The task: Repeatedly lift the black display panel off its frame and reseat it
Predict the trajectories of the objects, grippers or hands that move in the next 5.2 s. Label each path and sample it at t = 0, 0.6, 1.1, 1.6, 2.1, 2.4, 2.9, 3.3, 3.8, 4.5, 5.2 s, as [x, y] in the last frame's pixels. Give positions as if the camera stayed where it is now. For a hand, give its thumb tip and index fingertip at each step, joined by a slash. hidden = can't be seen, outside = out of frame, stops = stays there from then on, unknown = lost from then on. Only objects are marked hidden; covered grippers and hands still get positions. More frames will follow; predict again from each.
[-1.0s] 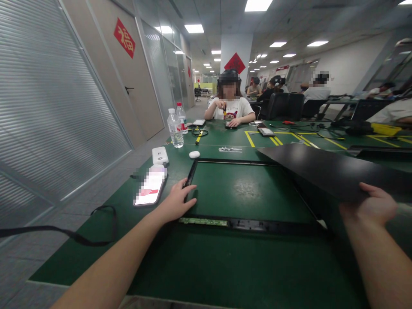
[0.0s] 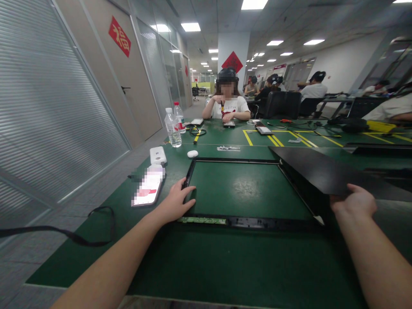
black display panel: [333, 171] [326, 172] [324, 173] [324, 172] [320, 167] [318, 165] [271, 171] [252, 179] [229, 179] [237, 183] [239, 183]
left hand: [194, 200]/[195, 189] [185, 191]/[191, 183] [182, 194]/[192, 183] [182, 194]/[191, 185] [182, 194]/[192, 186] [183, 192]/[191, 183] [180, 173]/[180, 169] [179, 177]/[177, 165] [169, 171]/[162, 160] [186, 178]/[177, 169] [188, 180]/[182, 172]
right hand: [341, 187]/[354, 185] [334, 193]/[347, 190] stops

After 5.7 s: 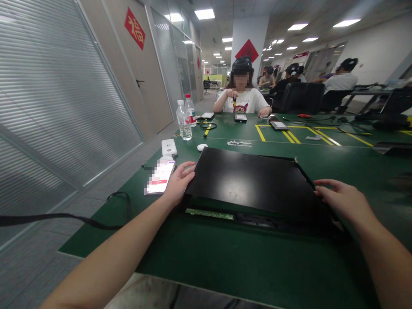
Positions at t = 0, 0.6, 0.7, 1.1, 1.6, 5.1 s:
left hand: [199, 173]/[194, 165] [201, 175]/[197, 167] [201, 174]/[197, 167] [201, 175]/[197, 168] [200, 176]/[199, 166] [200, 186]/[207, 179]

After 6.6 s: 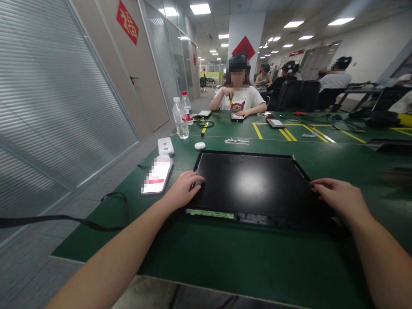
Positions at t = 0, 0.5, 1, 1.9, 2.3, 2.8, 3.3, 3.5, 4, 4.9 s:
left hand: [198, 186]/[204, 182] [201, 189]/[203, 181] [205, 203]/[211, 192] [197, 208]/[208, 195] [191, 181]/[189, 173] [188, 179]/[194, 178] [191, 173]/[192, 166] [191, 172]/[188, 166] [196, 172]/[197, 168] [201, 175]/[199, 165]

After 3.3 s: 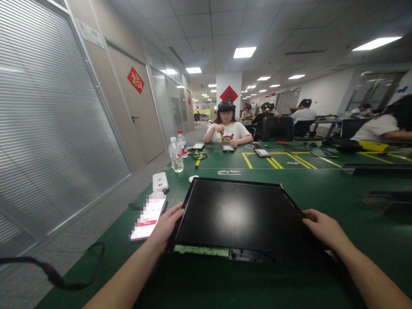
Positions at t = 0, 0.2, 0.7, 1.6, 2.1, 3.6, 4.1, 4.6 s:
black display panel: [242, 213] [242, 213] [241, 213] [242, 212] [243, 210] [261, 204] [302, 189] hidden
left hand: [185, 211]/[187, 203] [185, 210]/[183, 203] [190, 211]/[191, 205] [195, 215]/[193, 202] [193, 216]/[195, 201] [187, 207]/[192, 202] [194, 223]/[195, 213] [185, 224]/[193, 215]
right hand: [302, 218]/[299, 216] [303, 219]/[299, 216] [302, 218]/[298, 216] [298, 215]/[293, 211] [299, 216]/[296, 212] [322, 212]/[324, 210] [332, 204]/[336, 200] unknown

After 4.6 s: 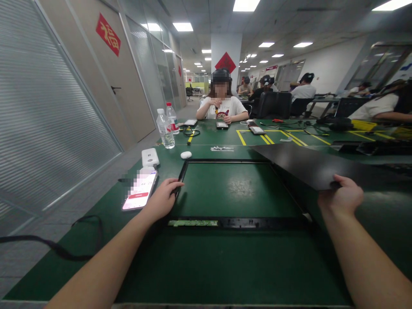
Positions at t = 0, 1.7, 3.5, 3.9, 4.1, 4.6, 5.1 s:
black display panel: hidden [306, 168] hidden [258, 172] [250, 176] [230, 180] [216, 178]
left hand: [176, 195]/[185, 187] [175, 198]/[186, 191] [177, 181]/[178, 174] [176, 178]/[180, 175] [183, 182]/[184, 181] [176, 180]/[176, 176] [167, 177]/[166, 170]

